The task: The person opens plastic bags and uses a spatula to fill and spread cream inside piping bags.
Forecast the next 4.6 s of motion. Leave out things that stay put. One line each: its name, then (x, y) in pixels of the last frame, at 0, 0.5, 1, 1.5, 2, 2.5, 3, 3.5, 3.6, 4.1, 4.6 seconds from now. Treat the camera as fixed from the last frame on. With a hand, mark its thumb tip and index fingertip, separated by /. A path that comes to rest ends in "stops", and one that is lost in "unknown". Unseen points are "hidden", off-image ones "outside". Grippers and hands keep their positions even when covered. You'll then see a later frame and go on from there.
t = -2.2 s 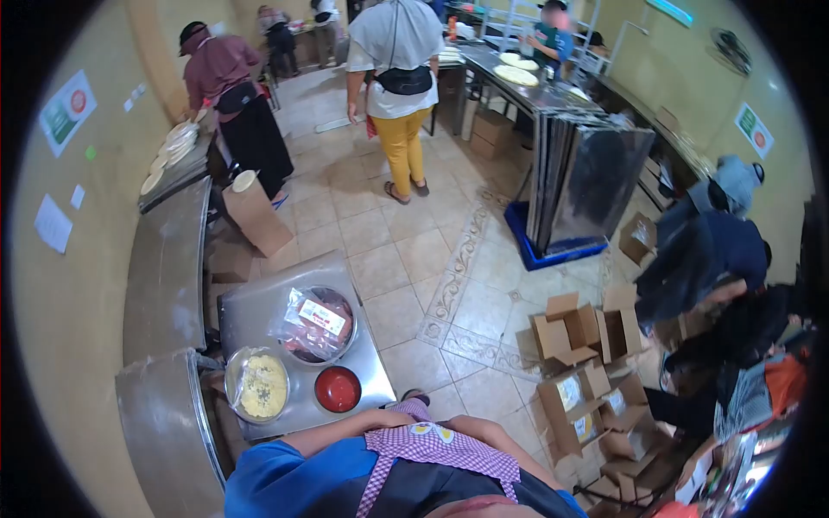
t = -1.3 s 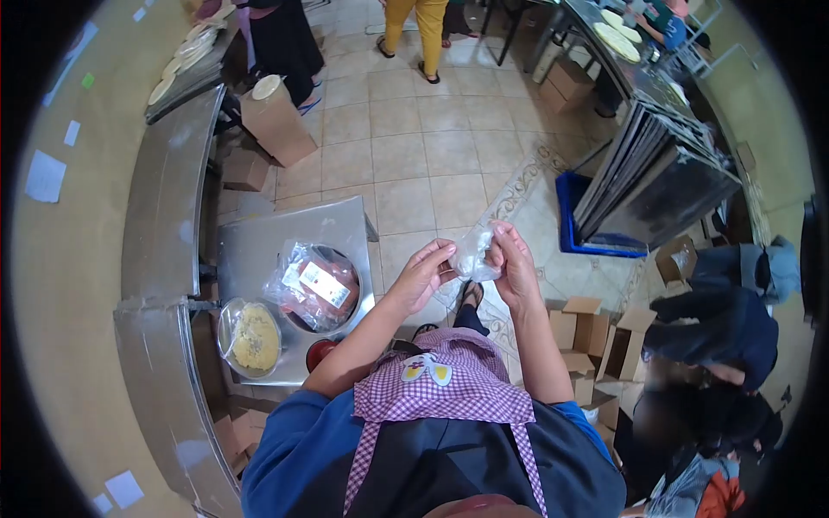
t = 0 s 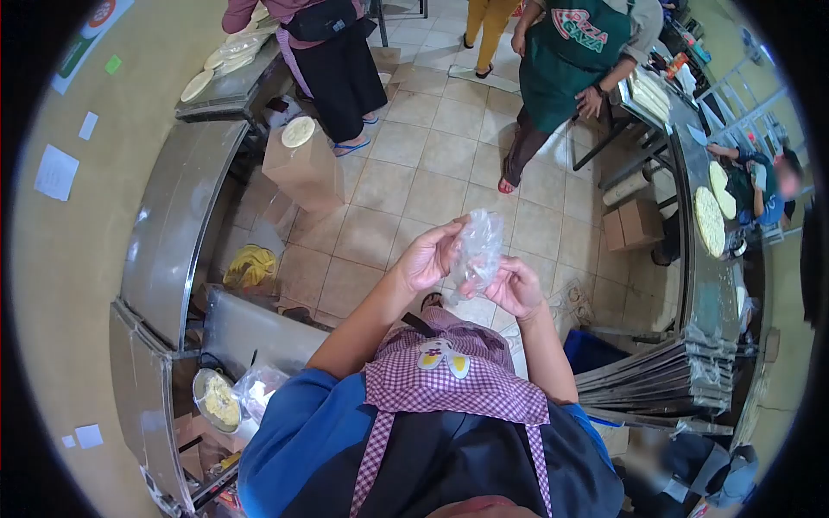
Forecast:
crumpled clear plastic: (477, 253) (508, 164) (514, 158) (479, 200) (495, 194) (497, 154) (512, 84) (463, 24) (451, 11) (448, 7) outside
left hand: (450, 227)/(470, 226) (484, 178)/(499, 173) (485, 170)/(499, 168) (462, 176)/(475, 180) (470, 194)/(464, 169) (502, 176)/(509, 140) (501, 83)/(500, 80) (465, 34)/(467, 33) (455, 20)/(459, 21) (449, 7)/(454, 13) outside
right hand: (502, 264)/(475, 256) (496, 180)/(510, 151) (505, 177)/(516, 145) (483, 223)/(480, 186) (511, 196)/(519, 178) (510, 152)/(509, 140) (519, 79)/(513, 69) (467, 20)/(461, 11) (454, 5)/outside outside outside

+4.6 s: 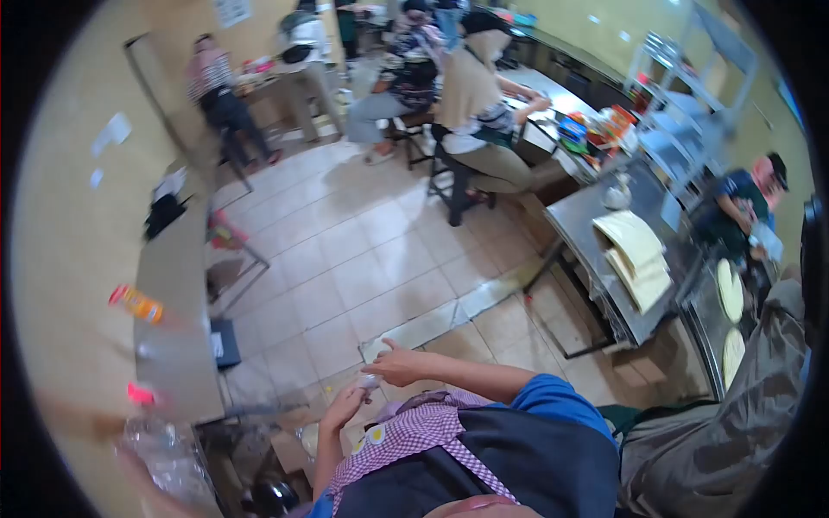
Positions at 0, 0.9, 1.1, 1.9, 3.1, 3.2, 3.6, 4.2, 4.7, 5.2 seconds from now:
crumpled clear plastic: (368, 382) (481, 189) (519, 168) (573, 132) (572, 128) (572, 127) (574, 127) (571, 130) (570, 138) (566, 142)
left hand: (365, 389)/(375, 387) (477, 181)/(484, 181) (515, 162)/(520, 163) (575, 131)/(578, 127) (577, 125)/(579, 124) (577, 124)/(579, 124) (579, 123)/(581, 122) (574, 129)/(575, 118) (571, 138)/(575, 126) (568, 140)/(574, 132)
right hand: (383, 380)/(364, 369) (512, 176)/(508, 179) (568, 150)/(565, 155) (576, 141)/(576, 144) (579, 136)/(579, 133) (578, 135)/(579, 132) (579, 130)/(580, 129) (578, 129)/(578, 124) (575, 135)/(577, 132) (571, 136)/(573, 135)

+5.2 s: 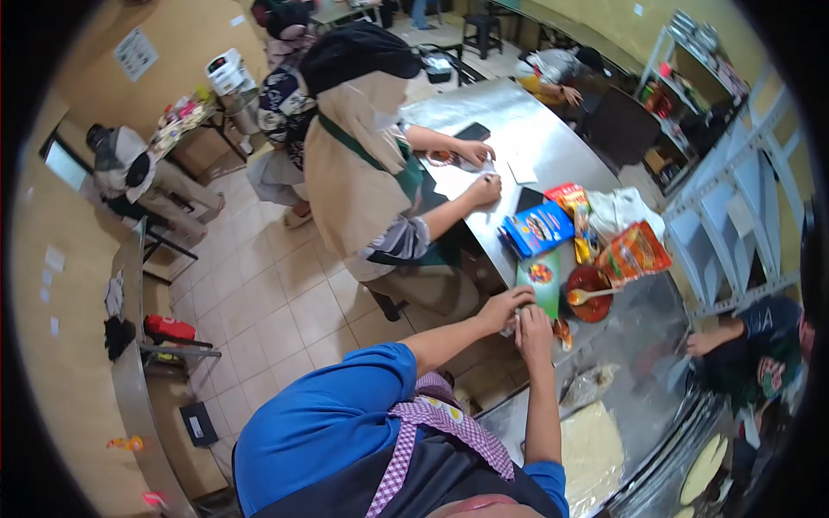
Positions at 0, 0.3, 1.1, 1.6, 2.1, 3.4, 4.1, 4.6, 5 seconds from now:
crumpled clear plastic: (509, 326) (516, 323) (415, 345) (345, 356) (177, 344) (131, 288) hidden hidden hidden
clear plastic glove: hidden hidden (510, 337) (369, 295) (230, 318) (139, 267) (119, 261) (126, 241) (142, 235)
left hand: (518, 315)/(533, 300) (516, 315)/(535, 300) (498, 331)/(508, 311) (346, 339)/(361, 310) (171, 317)/(190, 296) (132, 268)/(135, 271) (117, 259)/(120, 260) (128, 237)/(129, 232) (142, 233)/(138, 223)
right hand: (521, 318)/(526, 316) (528, 322)/(532, 318) (556, 340)/(542, 333) (412, 295)/(405, 301) (227, 290)/(228, 289) (133, 251)/(132, 246) (116, 246)/(118, 247) (124, 235)/(125, 235) (142, 229)/(145, 230)

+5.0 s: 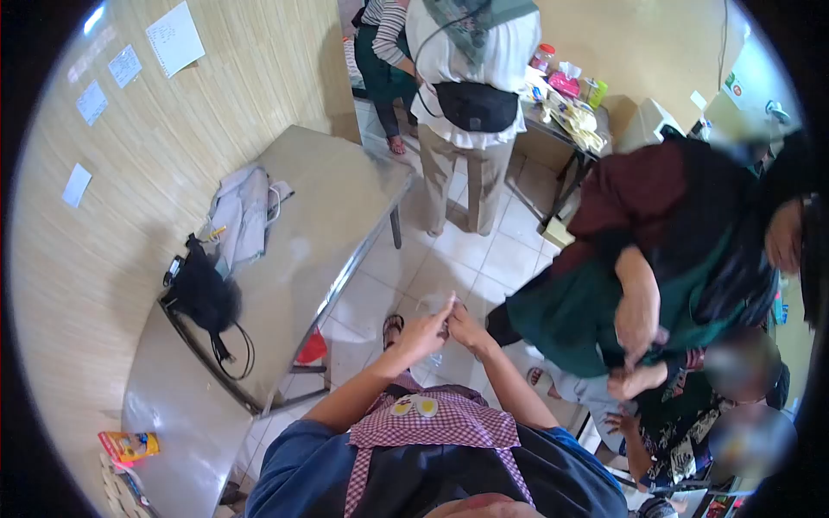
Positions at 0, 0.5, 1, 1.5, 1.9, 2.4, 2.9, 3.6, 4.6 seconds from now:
crumpled clear plastic: hidden hidden hidden (556, 180) (581, 153) (596, 112) (558, 88) stops
clear plastic glove: (437, 330) (401, 226) (462, 209) hidden hidden hidden hidden hidden hidden
left hand: (442, 334)/(450, 297) (412, 242)/(419, 215) (460, 216)/(478, 191) (556, 164)/(556, 167) (576, 152)/(577, 155) (573, 127)/(575, 134) (560, 135)/(561, 143) (569, 142)/(569, 147) (587, 137)/(586, 140)
right hand: (445, 314)/(441, 304) (405, 207)/(412, 222) (451, 216)/(452, 208) (555, 181)/(554, 185) (583, 146)/(582, 145) (594, 112)/(592, 107) (556, 88)/(558, 90) (593, 103)/(590, 103) (570, 110)/(571, 112)

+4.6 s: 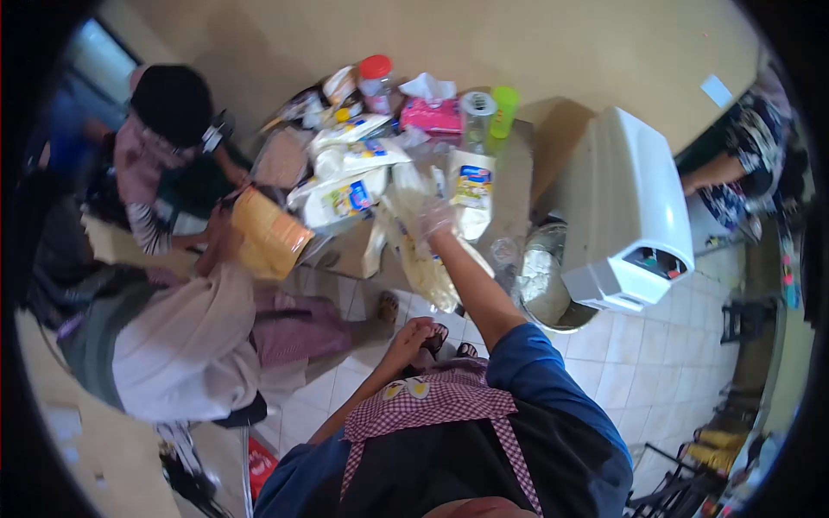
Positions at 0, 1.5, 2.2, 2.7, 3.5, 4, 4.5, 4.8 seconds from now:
white cream pouch: (413, 197) (627, 435) (618, 428) (630, 422) (661, 386) (642, 382) (658, 388) (693, 376)
left hand: (427, 329)/(433, 322) (597, 458)/(607, 446) (596, 447)/(602, 436) (588, 467)/(598, 449) (600, 423)/(611, 412) (605, 399)/(619, 391) (653, 383)/(649, 384) (700, 363)/(692, 369)
right hand: (425, 209)/(428, 209) (589, 477)/(602, 459) (592, 471)/(594, 459) (612, 453)/(614, 444) (614, 438)/(630, 435) (627, 404)/(630, 392) (636, 403)/(645, 396) (687, 392)/(685, 394)

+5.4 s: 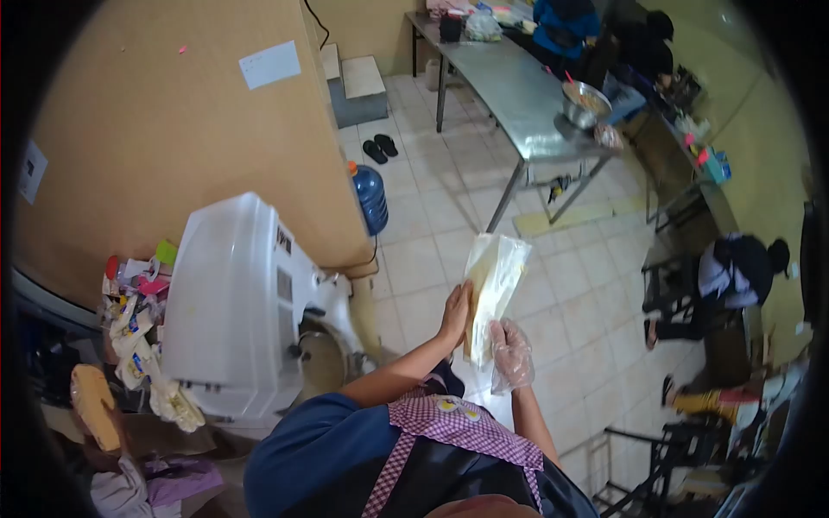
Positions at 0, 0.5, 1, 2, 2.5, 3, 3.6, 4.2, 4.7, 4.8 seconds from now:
white cream pouch: (492, 293) (499, 136) (417, 66) (391, 69) (448, 152) (519, 266) (548, 490) outside hidden hidden
yellow plastic spatula: hidden hidden hidden (271, 115) (289, 95) (398, 233) (505, 492) outside hidden hidden
left hand: (467, 281)/(477, 286) (496, 166)/(493, 141) (428, 77)/(423, 65) (396, 70)/(386, 72) (460, 154)/(449, 158) (523, 260)/(524, 271) (544, 468)/(548, 483) outside unknown
right hand: (494, 322)/(493, 329) (517, 150)/(512, 156) (432, 76)/(433, 83) (279, 108)/(264, 112) (300, 112)/(287, 111) (415, 228)/(408, 237) (520, 478)/(519, 495) outside unknown

